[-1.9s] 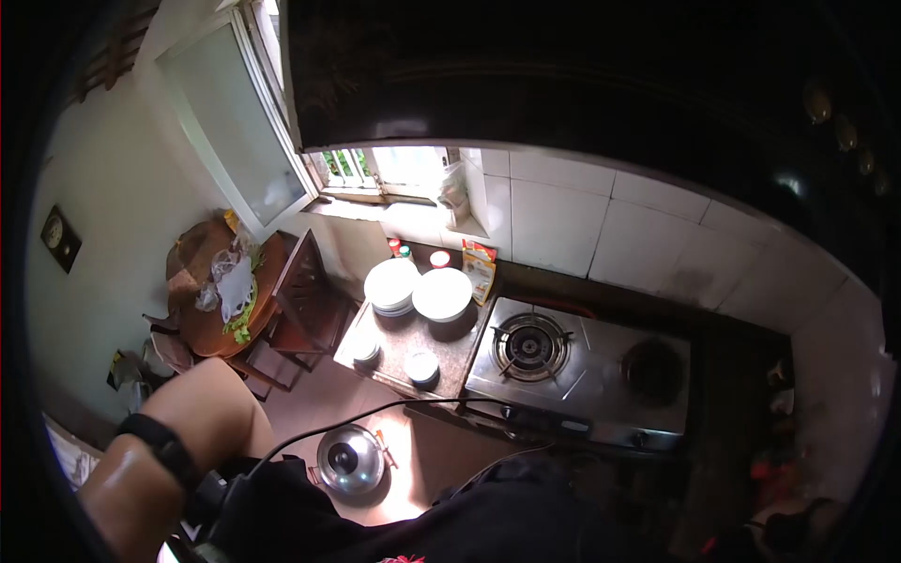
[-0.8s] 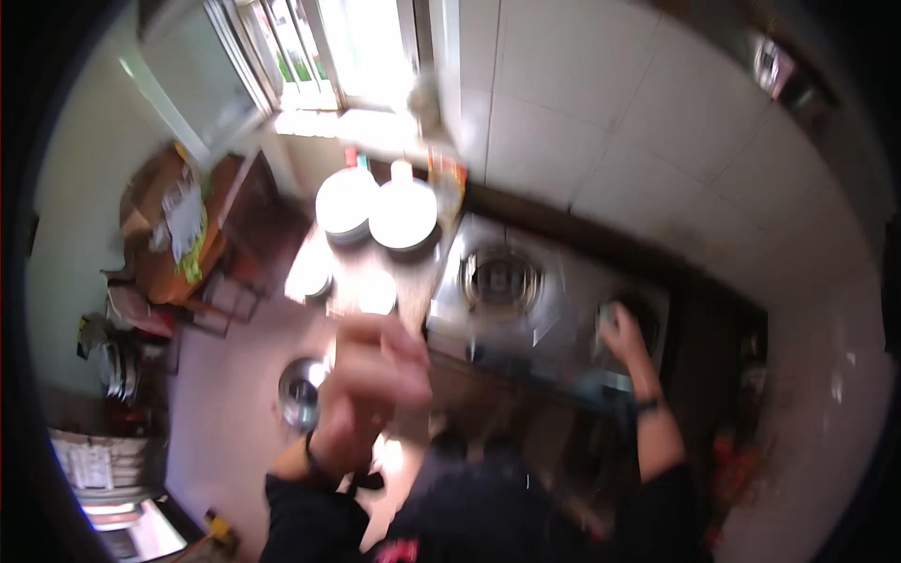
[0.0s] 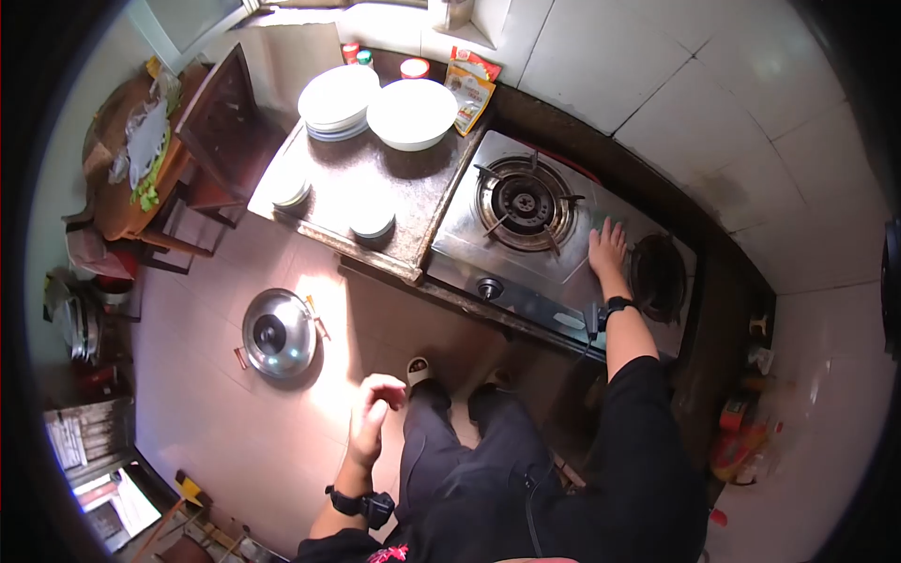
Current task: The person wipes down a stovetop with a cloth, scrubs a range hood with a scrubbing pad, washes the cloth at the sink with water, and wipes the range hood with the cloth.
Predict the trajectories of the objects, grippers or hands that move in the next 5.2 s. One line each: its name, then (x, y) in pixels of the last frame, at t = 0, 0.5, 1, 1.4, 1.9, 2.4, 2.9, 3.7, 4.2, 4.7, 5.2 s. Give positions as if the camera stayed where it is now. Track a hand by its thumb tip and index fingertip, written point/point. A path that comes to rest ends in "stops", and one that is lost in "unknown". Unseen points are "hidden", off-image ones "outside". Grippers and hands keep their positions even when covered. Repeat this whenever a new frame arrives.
green cleaning cloth: (605, 232) (590, 213) (480, 137) (438, 180) (456, 249) (564, 277) (475, 252) (578, 296) (667, 340) (689, 302) (695, 282)
left hand: (383, 405)/(398, 388) (401, 396)/(411, 386) (351, 406)/(363, 399) (323, 395)/(334, 387) (324, 379)/(336, 374) (367, 372)/(379, 368) (411, 376)/(418, 370) (393, 380)/(402, 374) (430, 383)/(438, 378) (488, 374)/(493, 370) (513, 366)/(519, 365)
right hand: (592, 232)/(608, 216) (595, 224)/(597, 205) (491, 147)/(482, 137) (459, 190)/(443, 185) (467, 278)/(453, 258) (551, 300)/(562, 281) (470, 283)/(472, 254) (575, 320)/(581, 294) (668, 344)/(677, 340) (700, 295)/(694, 294) (702, 273)/(702, 266)

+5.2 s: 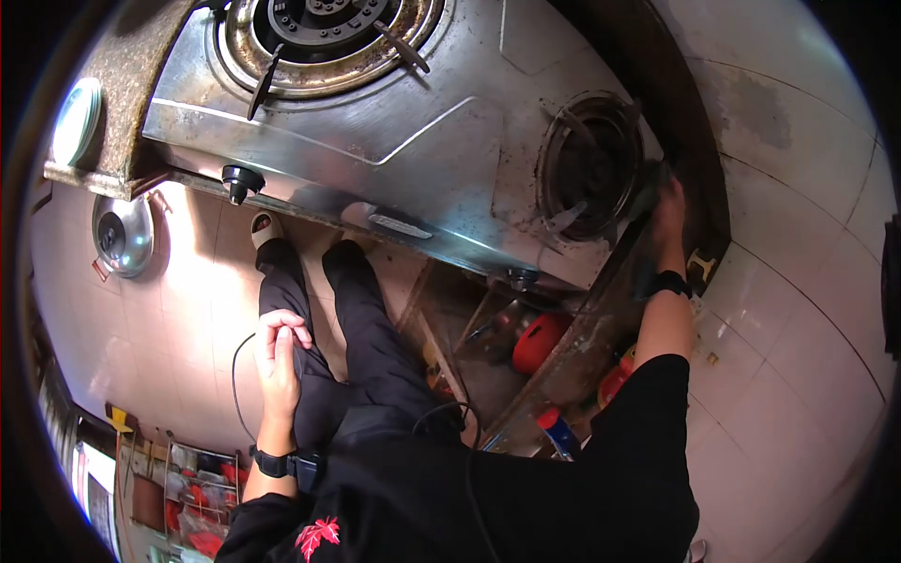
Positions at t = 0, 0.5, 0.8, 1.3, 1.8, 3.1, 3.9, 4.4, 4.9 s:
green cleaning cloth: (649, 190) (651, 187) (656, 149) (504, 18) (320, 270) outside (496, 543) (510, 539) (511, 535)
left hand: (284, 328)/(296, 322) (283, 324)/(294, 318) (272, 331)/(282, 324) (216, 370)/(223, 363) (144, 418)/(143, 410) unknown
right hand: (664, 185)/(666, 173) (659, 172)/(666, 169) (658, 148)/(667, 144) (501, 17)/(512, 10) (305, 267)/(306, 255) outside (511, 562)/(517, 558) (519, 559)/(524, 555) (518, 555)/(526, 549)

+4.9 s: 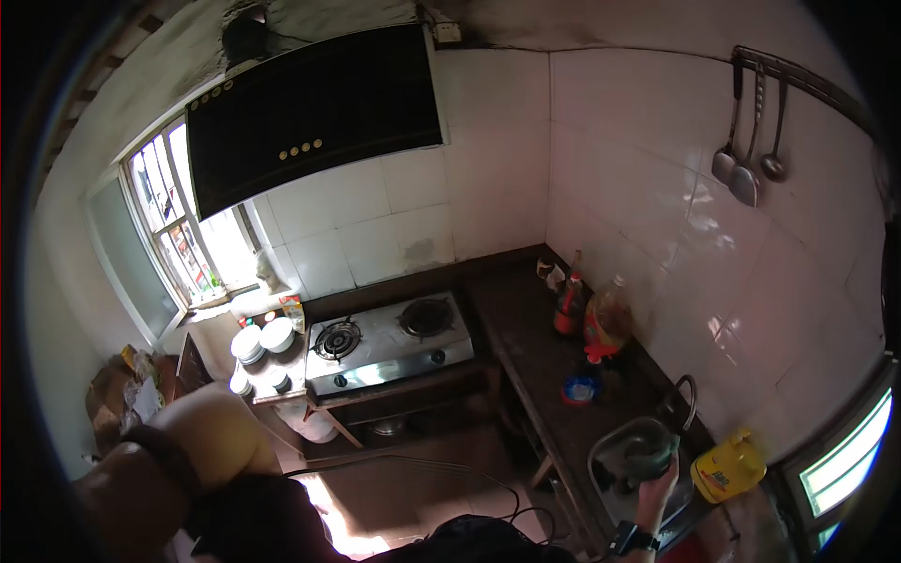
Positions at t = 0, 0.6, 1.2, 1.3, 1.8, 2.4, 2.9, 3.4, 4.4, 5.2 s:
green cleaning cloth: (650, 457) (637, 556) (634, 553) (642, 552) stops
steel wool scrubbing pad: hidden (600, 473) (600, 473) (600, 473) (600, 473) (610, 463) (621, 466) (657, 434) (641, 433) (665, 439)
right hand: (675, 454)/(670, 440) (647, 547)/(656, 543) (661, 515)/(670, 509) (645, 495)/(650, 489) (612, 479)/(614, 482) (610, 479)/(619, 468) (617, 474)/(627, 473) (650, 448)/(662, 444) (663, 440)/(652, 429) (669, 443)/(657, 431)

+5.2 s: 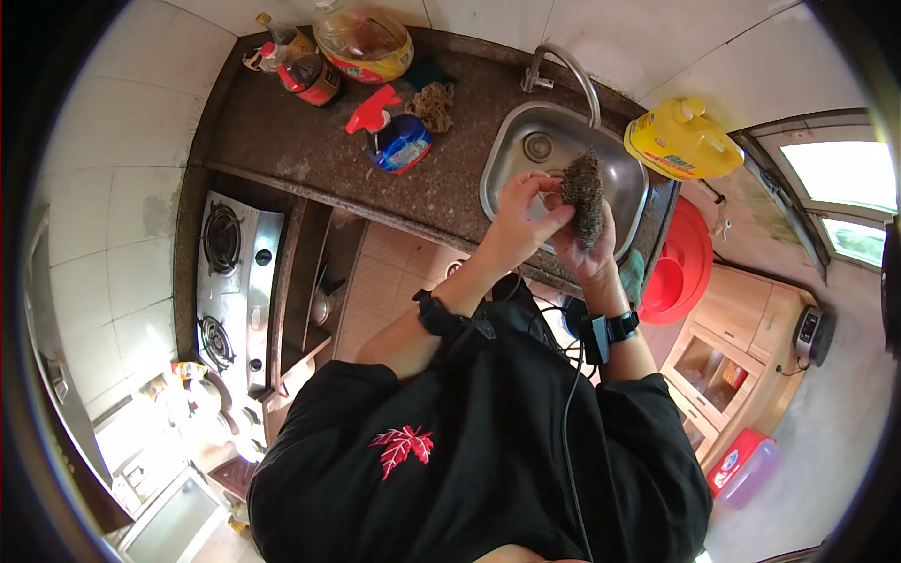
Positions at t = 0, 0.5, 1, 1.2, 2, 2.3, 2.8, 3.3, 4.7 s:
steel wool scrubbing pad: (583, 200) (583, 196) (593, 205) (596, 204) (617, 192) (631, 173) (658, 135) (654, 140) hidden
left hand: (567, 214)/(554, 186) (558, 186)/(567, 173) (580, 183)/(599, 165) (569, 178)/(583, 163) (521, 197)/(528, 188) (645, 128)/(662, 122) (683, 101)/(708, 112) (684, 110)/(702, 118) (256, 404)/(249, 392)
right hand: (591, 191)/(559, 183) (604, 202)/(562, 195) (621, 205)/(581, 200) (622, 210)/(590, 196) (630, 192)/(614, 185) (640, 173)/(629, 166) (664, 134)/(654, 129) (660, 136)/(650, 129) unknown

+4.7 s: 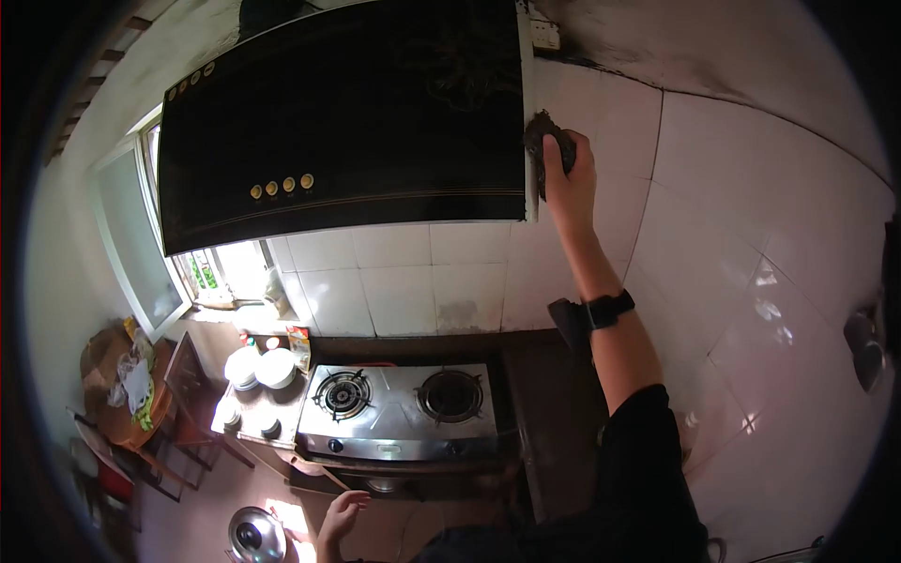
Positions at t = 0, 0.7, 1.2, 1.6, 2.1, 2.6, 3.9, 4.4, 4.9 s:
steel wool scrubbing pad: (546, 148) (549, 172) (580, 313) (586, 340) (551, 380) (531, 373) (544, 147) (554, 211) (523, 349)
left hand: (357, 504)/(367, 495) (395, 489)/(405, 484) (474, 502)/(487, 500) (493, 496)/(504, 497) (530, 466)/(533, 468) (520, 423)/(529, 435) (424, 454)/(428, 455) (433, 447)/(435, 451) (512, 411)/(534, 413)
right hand: (548, 137)/(560, 136) (542, 169)/(554, 164) (594, 303)/(586, 300) (596, 334)/(591, 329) (562, 376)/(559, 371) (539, 369)/(533, 364) (535, 141)/(552, 140) (563, 195)/(553, 195) (533, 344)/(529, 339)

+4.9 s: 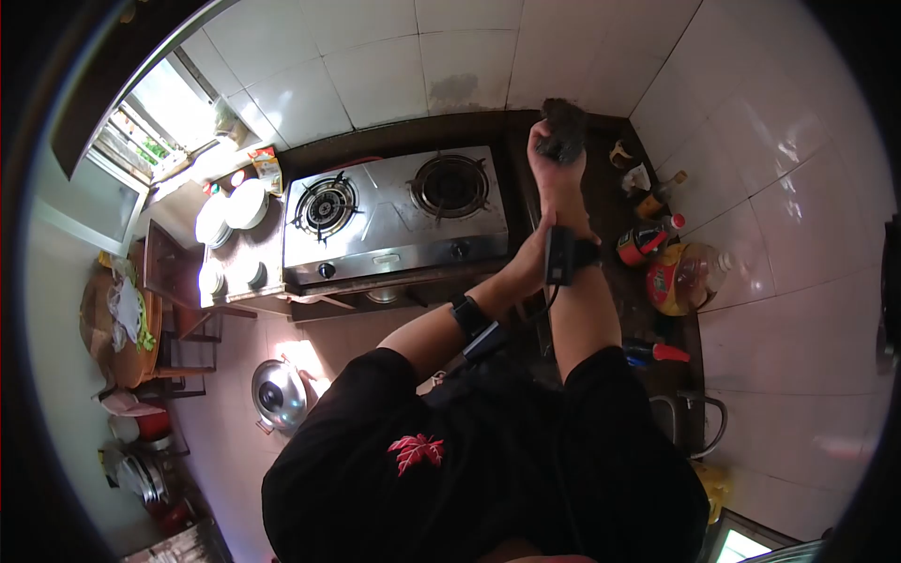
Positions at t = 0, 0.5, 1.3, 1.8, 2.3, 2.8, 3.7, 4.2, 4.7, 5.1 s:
steel wool scrubbing pad: (562, 131) (580, 89) (597, 13) (554, 156) (543, 242) (533, 406) outside (606, 420) outside outside
left hand: (559, 218)/(582, 221) (514, 212)/(521, 230) (484, 152)/(523, 157) (473, 178)/(490, 173) (515, 264)/(524, 268) (518, 402)/(525, 396) (513, 557)/(518, 553) (564, 440)/(577, 416) (443, 277)/(446, 270) (412, 290)/(414, 279)
right hand: (574, 126)/(571, 118) (595, 85)/(589, 75) (621, 1)/outside (560, 136)/(558, 134) (544, 245)/(555, 238) outside outside (610, 433)/(625, 417) unknown

